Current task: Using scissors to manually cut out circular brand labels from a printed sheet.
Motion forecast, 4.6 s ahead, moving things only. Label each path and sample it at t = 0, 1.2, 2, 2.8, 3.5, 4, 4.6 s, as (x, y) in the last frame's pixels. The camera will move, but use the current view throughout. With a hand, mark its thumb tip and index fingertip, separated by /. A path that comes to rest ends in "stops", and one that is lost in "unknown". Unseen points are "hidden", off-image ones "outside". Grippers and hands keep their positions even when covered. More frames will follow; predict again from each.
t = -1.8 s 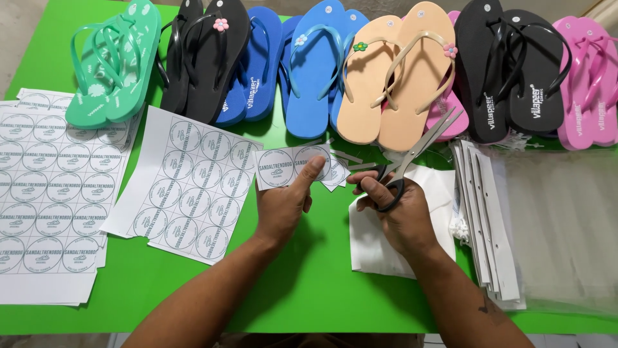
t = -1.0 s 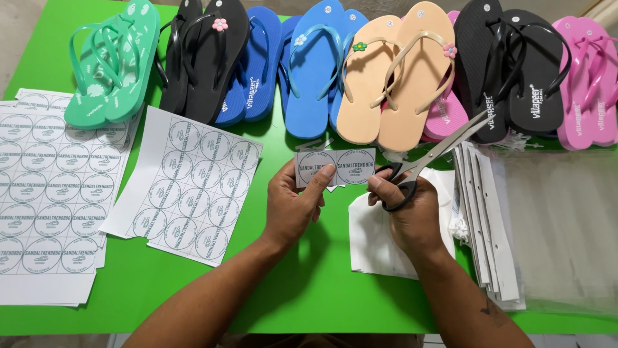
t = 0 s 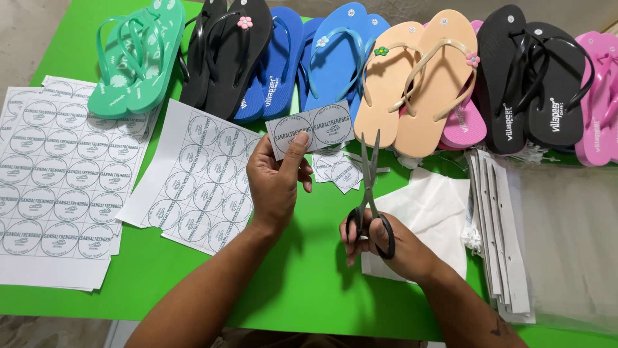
black-handled scissors: (369, 191) (348, 207) stops
small printed paper label piece: (305, 130) (328, 151) (329, 151) (326, 150) (324, 151) (320, 153) (326, 158)
left hand: (304, 136)/(301, 145) (326, 158)/(326, 157) (327, 159)/(327, 159) (326, 152)/(324, 161) (324, 152)/(323, 158) (321, 147)/(319, 154) (327, 153)/(325, 157)
right hand: (372, 218)/(348, 239) (342, 236)/(347, 250) (342, 234)/(347, 249) stops

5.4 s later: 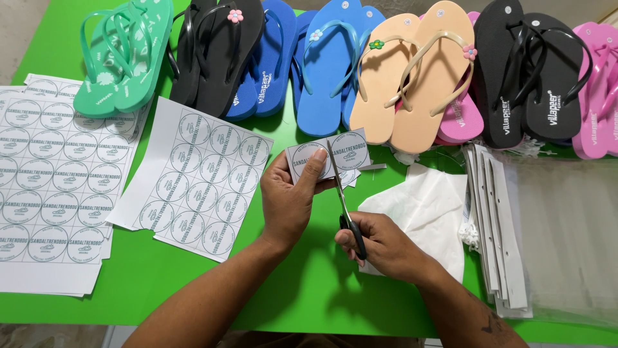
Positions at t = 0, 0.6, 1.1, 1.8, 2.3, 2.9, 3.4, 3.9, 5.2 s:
black-handled scissors: (343, 202) (343, 202) (343, 203) (342, 198) (374, 177) (427, 176) (429, 178) (429, 180) (349, 204)
small printed paper label piece: (320, 157) (321, 162) (321, 162) (315, 162) (297, 159) (355, 196) (361, 174) (358, 175) (319, 144)
left hand: (321, 151)/(319, 154) (322, 152)/(320, 163) (322, 152)/(320, 162) (320, 149)/(318, 160) (306, 147)/(305, 151) (362, 214)/(357, 166) (341, 159)/(337, 151) (356, 186)/(348, 190) (324, 151)/(317, 162)
right hand: (338, 230)/(346, 248) (336, 231)/(345, 248) (336, 229)/(345, 247) (337, 222)/(347, 250) (362, 196)/(363, 223) (369, 184)/(389, 167) (366, 189)/(387, 174) (366, 192)/(386, 177) (341, 226)/(345, 249)

